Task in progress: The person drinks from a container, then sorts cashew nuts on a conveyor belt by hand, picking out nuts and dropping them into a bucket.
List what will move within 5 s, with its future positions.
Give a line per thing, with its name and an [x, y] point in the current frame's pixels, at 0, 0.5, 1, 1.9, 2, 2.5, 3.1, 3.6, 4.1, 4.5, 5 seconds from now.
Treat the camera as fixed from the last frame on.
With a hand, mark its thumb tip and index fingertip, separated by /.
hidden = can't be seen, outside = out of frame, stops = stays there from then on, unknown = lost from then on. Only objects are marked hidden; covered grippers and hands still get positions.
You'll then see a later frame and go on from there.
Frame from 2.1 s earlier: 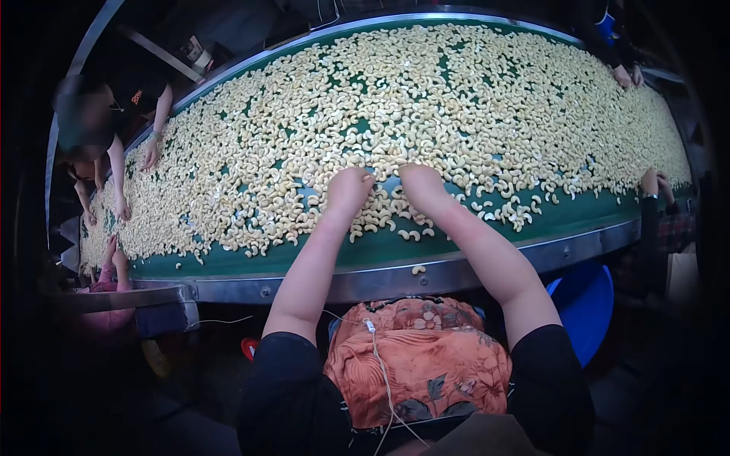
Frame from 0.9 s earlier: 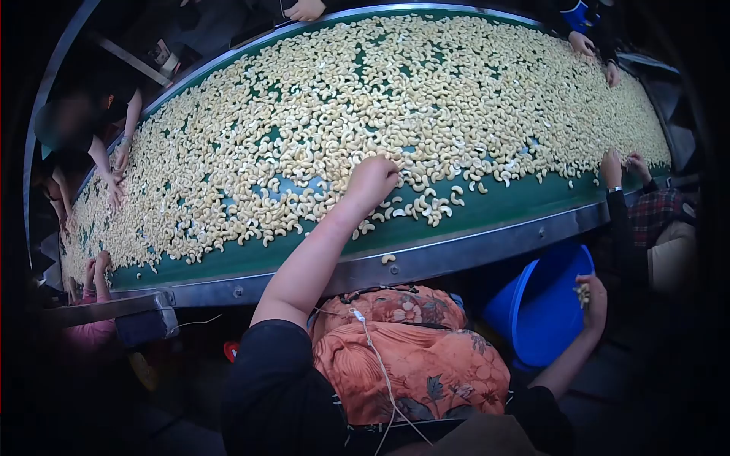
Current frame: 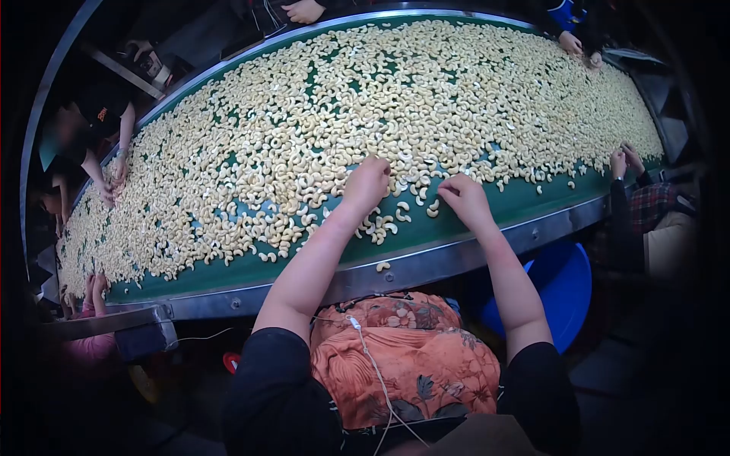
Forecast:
left hand: [382, 174]/[387, 173] [398, 133]/[398, 131] [417, 107]/[418, 107] [428, 121]/[422, 123] [427, 115]/[427, 119] [437, 101]/[434, 101] [482, 84]/[480, 85] [470, 90]/[460, 86] [477, 102]/[470, 101] [503, 75]/[499, 76] [501, 56]/[502, 57]
right hand: [441, 192]/[443, 188] [435, 196]/[436, 193] [498, 187]/[497, 187] [545, 183]/[542, 186] [548, 182]/[545, 185] [561, 178]/[558, 181] [574, 178]/[572, 180] [581, 175]/[579, 178] [560, 121]/[557, 124] [515, 86]/[511, 85] [574, 109]/[573, 111]

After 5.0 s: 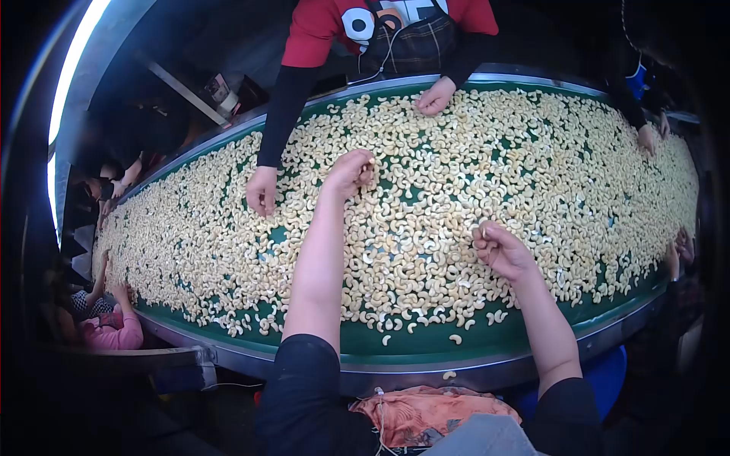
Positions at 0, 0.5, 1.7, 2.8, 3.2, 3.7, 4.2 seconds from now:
handful of cashew nuts: [484, 234] hidden hidden hidden [638, 276] [640, 262] hidden
left hand: [372, 158]/[374, 159] [414, 157]/[413, 158] [552, 183]/[550, 181] [597, 231]/[595, 233] [607, 197]/[604, 195] [638, 221]/[633, 226] [637, 238]/[633, 237]
right hand: [487, 227]/[485, 230] [545, 247]/[544, 248] [569, 238]/[568, 235] [614, 257]/[615, 255] [641, 270]/[639, 273] [643, 253]/[638, 253] [646, 241]/[645, 241]

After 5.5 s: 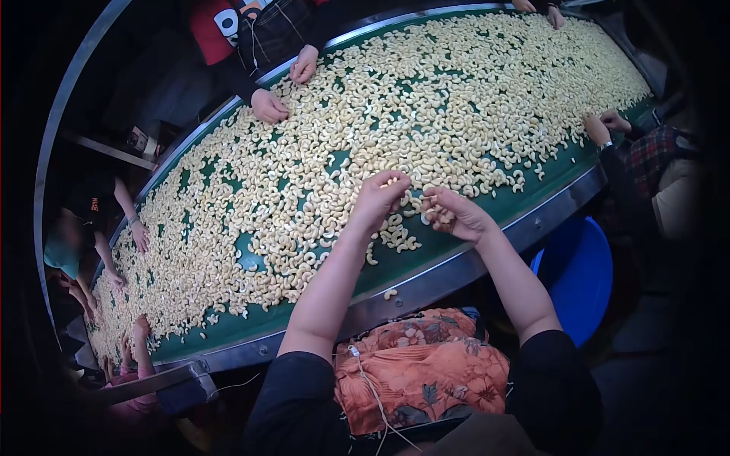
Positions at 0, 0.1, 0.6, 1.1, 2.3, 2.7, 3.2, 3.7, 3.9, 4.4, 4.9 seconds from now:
handful of cashew nuts: [432, 212] [429, 215] [618, 200] hidden hidden hidden hidden hidden hidden hidden hidden
handful of cashew nuts: hidden hidden hidden hidden hidden hidden hidden [557, 116] [569, 126] hidden hidden
left hand: [407, 182]/[409, 183] [428, 187]/[429, 187] [448, 150]/[446, 145] [460, 138]/[460, 137] [477, 161]/[478, 163] [482, 153]/[479, 151] [465, 118]/[463, 117] [452, 94]/[453, 98] [444, 117]/[441, 119] [479, 109]/[480, 112] [555, 151]/[548, 150]
right hand: [438, 194]/[426, 194] [435, 192]/[418, 201] [632, 185]/[623, 188] [580, 208]/[578, 203] [523, 131]/[520, 132] [523, 142]/[521, 145] [497, 110]/[497, 110] [558, 118]/[555, 115] [569, 117]/[567, 123] [556, 129]/[552, 129] [552, 125]/[552, 129]

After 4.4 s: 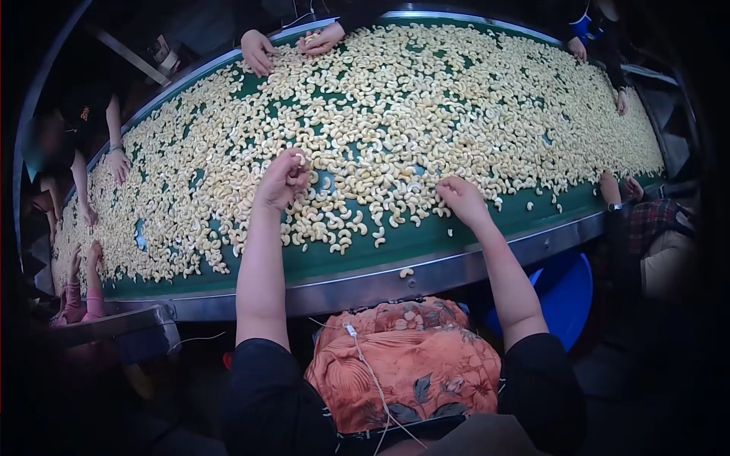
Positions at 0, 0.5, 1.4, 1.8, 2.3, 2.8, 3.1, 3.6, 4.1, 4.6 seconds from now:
handful of cashew nuts: hidden hidden [476, 208] hidden hidden hidden [548, 168] [552, 207] hidden hidden
left hand: [298, 156]/[303, 159] [402, 222]/[397, 217] [456, 176]/[453, 178] [478, 187]/[474, 186] [491, 196]/[485, 193] [491, 130]/[487, 132] [480, 126]/[476, 128] [554, 146]/[548, 145] [554, 136]/[552, 138] [547, 130]/[544, 131]
right hand: [439, 189]/[439, 187] [428, 185]/[430, 189] [475, 199]/[471, 209] [501, 157]/[505, 156] [539, 158]/[536, 164] [528, 157]/[526, 157] [544, 172]/[543, 176] [553, 210]/[548, 209] [563, 166]/[560, 165] [584, 153]/[582, 154]

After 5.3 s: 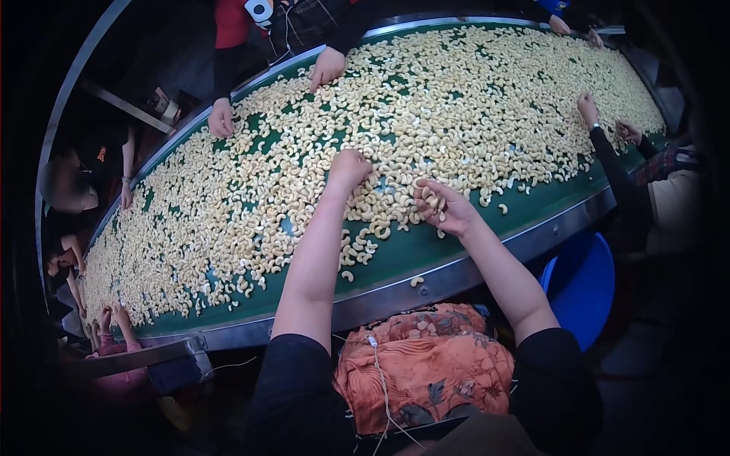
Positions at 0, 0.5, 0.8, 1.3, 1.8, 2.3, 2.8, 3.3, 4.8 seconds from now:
handful of cashew nuts: [433, 203] [473, 201] [608, 224] hidden hidden hidden hidden hidden hidden
left hand: [368, 167]/[367, 169] [450, 157]/[448, 154] [456, 150]/[454, 146] [497, 144]/[492, 143] [510, 163]/[506, 163] [513, 161]/[509, 160] [533, 147]/[530, 148] [541, 122]/[538, 119] [540, 105]/[539, 109]
right hand: [428, 184]/[419, 183] [476, 178]/[467, 182] [620, 213]/[614, 207] [616, 232]/[619, 229] [533, 183]/[534, 164] [540, 157]/[541, 156] [544, 160]/[547, 160] [562, 124]/[560, 128] [561, 123]/[557, 125]

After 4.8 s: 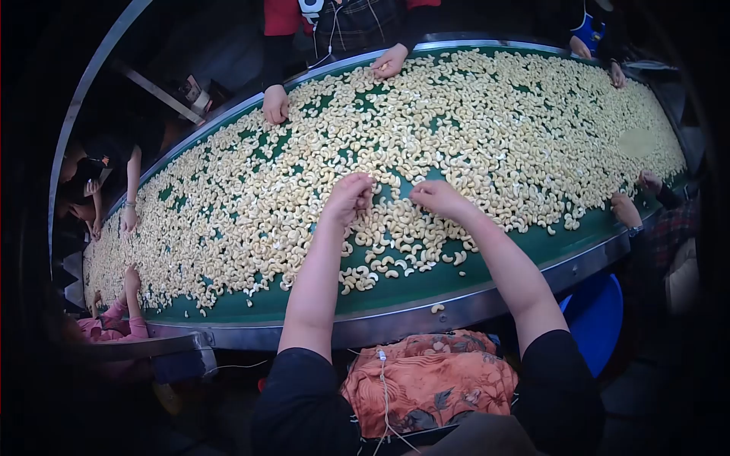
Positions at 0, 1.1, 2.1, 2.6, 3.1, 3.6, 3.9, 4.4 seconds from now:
handful of cashew nuts: hidden hidden hidden [565, 220] [589, 213] [601, 187] hidden hidden
left hand: [372, 179]/[374, 183] [447, 132]/[444, 136] [508, 204]/[506, 201] [531, 220]/[526, 218] [555, 213]/[552, 211] [588, 216]/[584, 216] [583, 188]/[581, 191] [588, 197]/[584, 197]
right hand: [414, 198]/[414, 199] [503, 221]/[500, 218] [553, 193]/[551, 188] [565, 224]/[563, 221] [592, 205]/[587, 209] [600, 178]/[597, 181] [582, 205]/[580, 204] [608, 179]/[606, 186]

